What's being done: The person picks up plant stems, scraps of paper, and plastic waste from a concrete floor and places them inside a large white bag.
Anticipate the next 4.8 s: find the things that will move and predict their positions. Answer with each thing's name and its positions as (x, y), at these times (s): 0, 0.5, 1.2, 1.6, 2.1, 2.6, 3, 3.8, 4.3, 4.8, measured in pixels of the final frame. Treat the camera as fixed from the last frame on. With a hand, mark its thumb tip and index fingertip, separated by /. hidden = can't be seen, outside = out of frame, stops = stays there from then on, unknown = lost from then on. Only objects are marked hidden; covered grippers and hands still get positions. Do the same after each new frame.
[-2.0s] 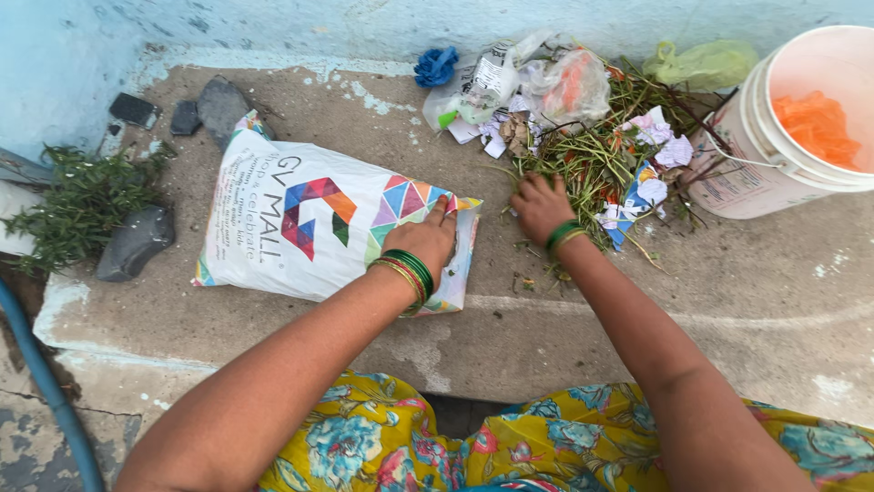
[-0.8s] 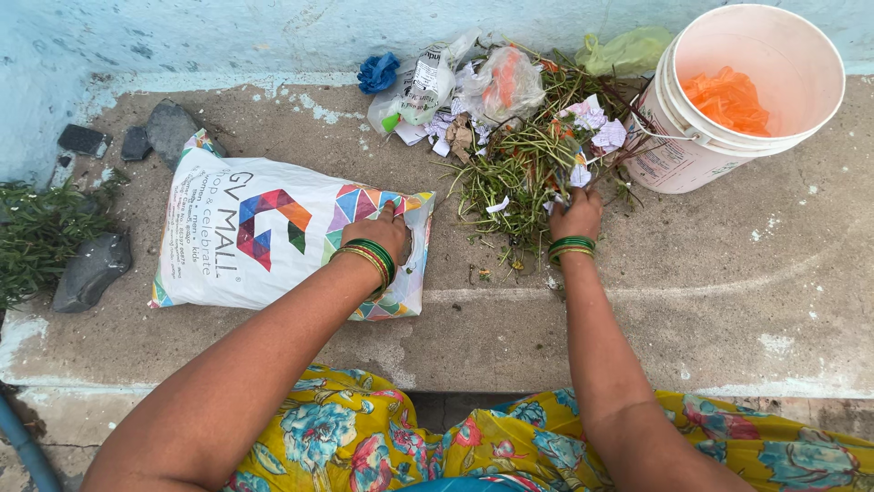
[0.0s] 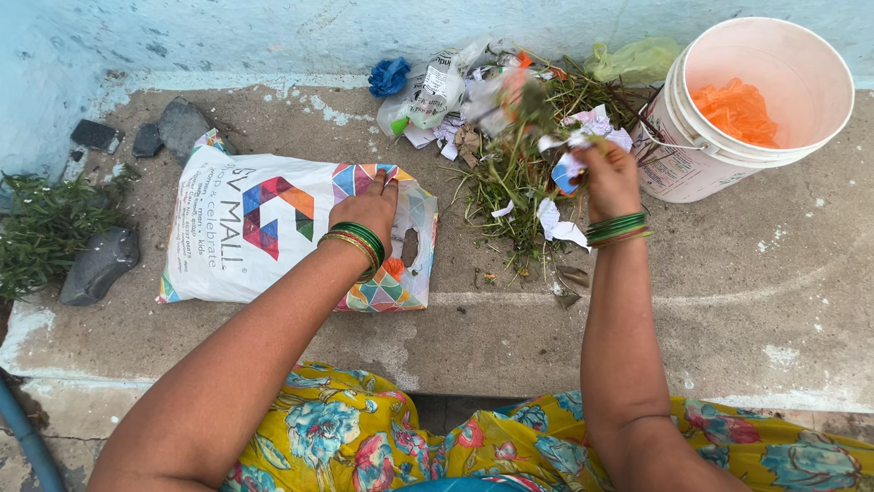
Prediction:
bunch of green stems and white paper: (564, 131) (606, 131) (436, 226) hidden hidden hidden hidden hidden hidden hidden
pale green stem bunch: hidden hidden hidden hidden (516, 170) (523, 163) (525, 118) hidden hidden hidden
crumpled clear plastic bag: (498, 96) (508, 90) (503, 121) stops
left hand: (370, 239)/(389, 180) (373, 235)/(386, 172) (397, 253)/(389, 178) (400, 251)/(399, 174) (396, 261)/(396, 180) (389, 260)/(395, 182) (391, 264)/(395, 182) (405, 242)/(393, 164) (397, 269)/(401, 193) (411, 260)/(405, 186)
right hand: (582, 146)/(576, 143) (627, 143)/(621, 130) (451, 221)/(442, 221) (379, 246)/(372, 229) (421, 240)/(416, 232) (515, 184)/(508, 178) (548, 135)/(542, 123) (386, 234)/(380, 227) (421, 264)/(428, 211) (353, 266)/(357, 232)

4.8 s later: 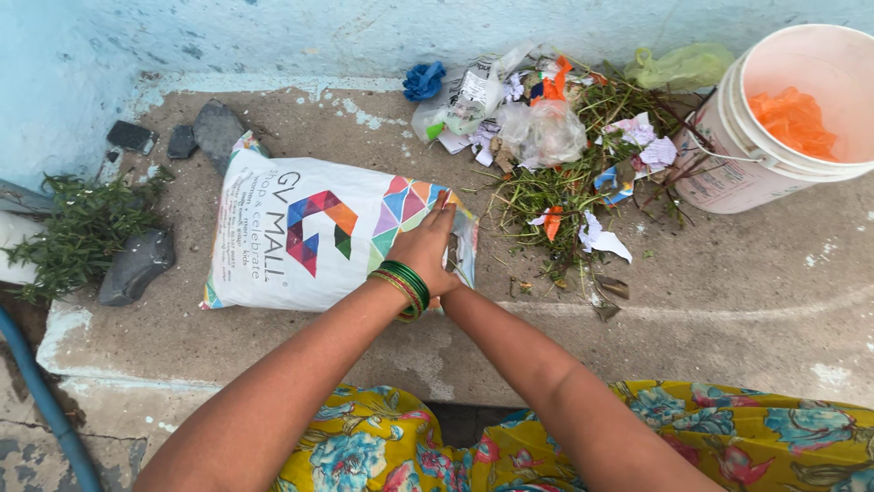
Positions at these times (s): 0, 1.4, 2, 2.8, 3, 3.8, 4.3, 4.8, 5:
white GV Mall shopping bag: (339, 234) (362, 227) (365, 237) (359, 236) (362, 236) (362, 238) (361, 247) stops
twigs with orange scrap: (552, 221) (552, 221) (552, 221) (552, 221) (552, 221) (581, 177) (644, 103) (462, 251) hidden
left hand: (453, 282)/(447, 205) (439, 290)/(437, 220) (448, 275)/(459, 233) (447, 296)/(451, 241) (461, 292)/(461, 237) (449, 296)/(453, 240) (428, 265)/(425, 204) (434, 275)/(437, 215) (432, 281)/(445, 212)
right hand: (387, 280)/(390, 245) (589, 265)/(552, 251) (595, 325)/(589, 299) (607, 322)/(596, 304) (535, 312)/(526, 279) (587, 167)/(580, 161) (615, 105)/(611, 96) (439, 255)/(433, 248) (389, 262)/(385, 250)

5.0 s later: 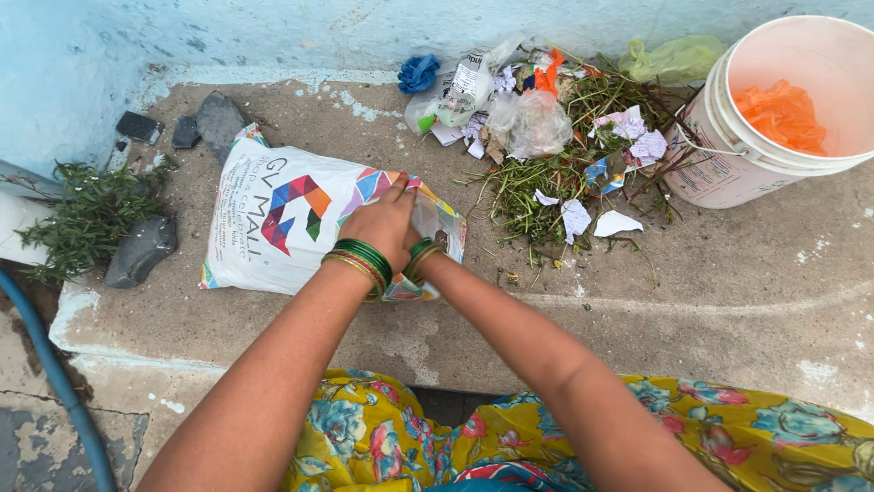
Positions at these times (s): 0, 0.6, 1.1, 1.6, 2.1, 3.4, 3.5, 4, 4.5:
crumpled lavender-white paper scrap: (575, 219) (575, 219) (575, 219) (575, 219) (600, 208) hidden hidden (424, 217) hidden
blue and white paper scrap: (616, 223) (616, 223) (616, 223) (602, 216) hidden (625, 251) stops
left hand: (395, 253)/(409, 187) (397, 271)/(410, 199) (398, 268)/(417, 195) (404, 281)/(417, 201) (404, 283)/(418, 199) (397, 270)/(411, 186) (397, 268)/(410, 185) (396, 265)/(411, 182) (403, 258)/(410, 175)
right hand: (365, 240)/(362, 229) (452, 257)/(464, 240) (388, 274)/(384, 264) (583, 194)/(598, 190) (599, 209)/(616, 203) (513, 189)/(514, 167) (539, 198)/(536, 178) (447, 234)/(441, 196) (619, 242)/(656, 239)

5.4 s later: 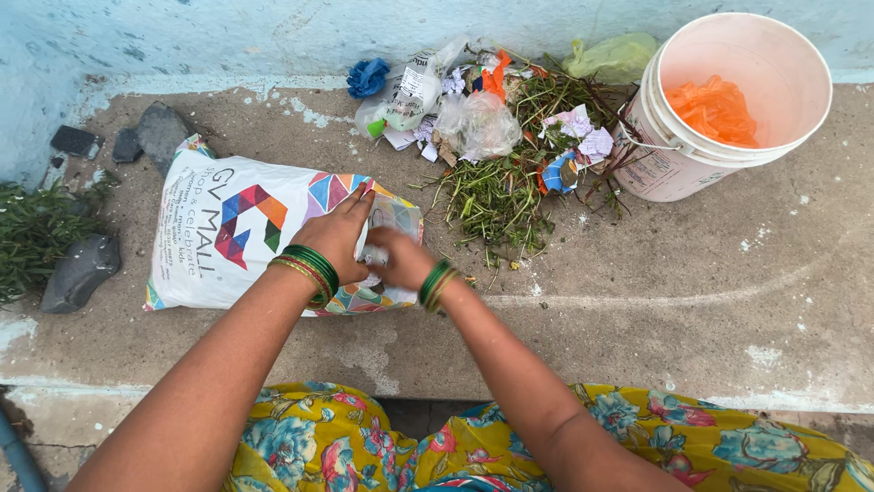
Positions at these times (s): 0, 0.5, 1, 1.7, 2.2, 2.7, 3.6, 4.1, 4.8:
blue printed wrapper piece: (560, 172) (562, 172) (562, 176) (562, 176) (555, 170) (541, 188) stops
short green stem: hidden hidden hidden hidden hidden (478, 202) (386, 236) hidden hidden
thin green stem: hidden hidden hidden hidden hidden hidden hidden (492, 191) (516, 155)
right hand: (364, 276)/(358, 246) (529, 206)/(545, 201) (487, 197)/(487, 186) (460, 225)/(465, 196) (545, 192)/(554, 188) (487, 210)/(489, 202) (404, 242)/(396, 225) (486, 204)/(485, 198) (525, 163)/(524, 151)

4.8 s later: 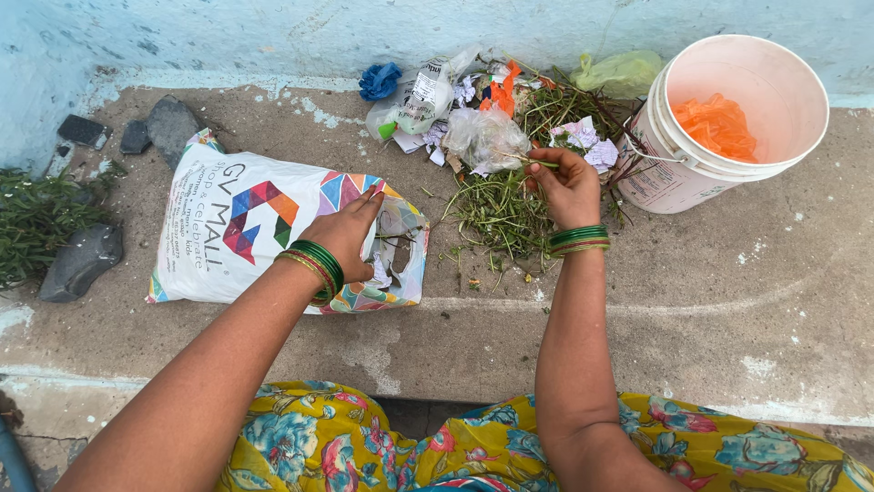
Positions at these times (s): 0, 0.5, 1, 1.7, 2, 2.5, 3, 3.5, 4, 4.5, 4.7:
white plastic bucket: (722, 123) (722, 123) (722, 123) (722, 123) (722, 123) (722, 123) (722, 123) (726, 130) (716, 127) (702, 124) (699, 121)
thin green stem: (526, 159) (398, 238) (390, 235) hidden hidden hidden hidden hidden hidden hidden hidden
long dark branching twig: (627, 161) (627, 161) (627, 161) (627, 161) (627, 161) (627, 161) (627, 161) (632, 144) (599, 150) (560, 143) (562, 146)
light green plastic bag: (617, 74) (617, 74) (617, 74) (617, 74) (617, 74) (617, 74) (617, 74) (622, 67) (617, 74) (599, 69) (597, 71)
crumpled clear plastic bag: (488, 139) (488, 139) (488, 139) (488, 139) (488, 139) (532, 138) (495, 143) stops
right hand: (534, 167)/(533, 155) (419, 240)/(410, 225) (456, 210)/(444, 198) (470, 210)/(459, 196) (493, 221)/(494, 212) (510, 227)/(577, 190) (552, 185)/(572, 188) (603, 169)/(603, 162) (538, 197)/(537, 193) (489, 202)/(498, 194) (497, 197)/(496, 182)

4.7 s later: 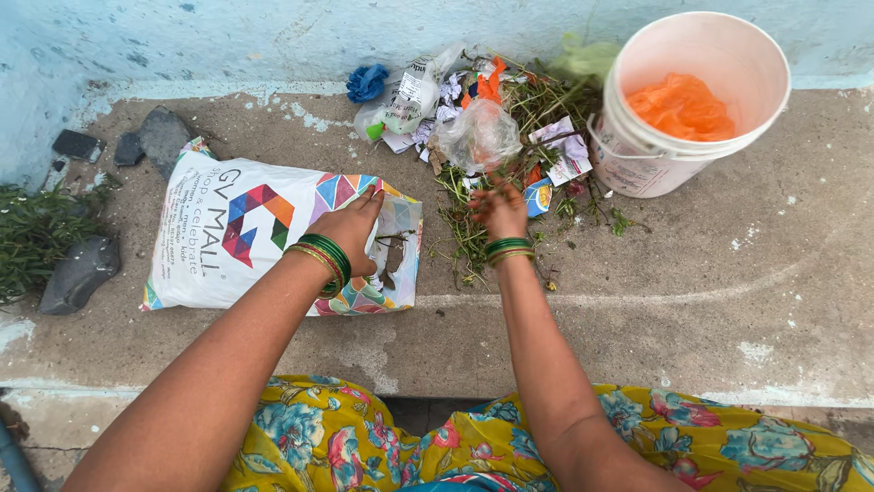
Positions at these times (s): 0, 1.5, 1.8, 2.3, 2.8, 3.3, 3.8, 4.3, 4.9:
white plastic bucket: (687, 105) (698, 111) (698, 111) (698, 111) (698, 112) (701, 111) (712, 111) (705, 111) (705, 111)
long dark branching twig: (553, 137) (578, 158) (580, 160) (579, 156) (595, 148) (599, 141) (668, 63) (649, 121) (642, 162)
light green plastic bag: (584, 60) (586, 68) (586, 68) (586, 68) (580, 77) (579, 78) (542, 72) (541, 84) (541, 84)
right hand: (491, 190)/(490, 175) (579, 173)/(578, 176) (590, 164)/(590, 165) (575, 163)/(574, 163) (581, 176)/(610, 142) (592, 166)/(599, 156) (623, 115)/(639, 110) (582, 140)/(589, 146) (657, 157)/(671, 176)

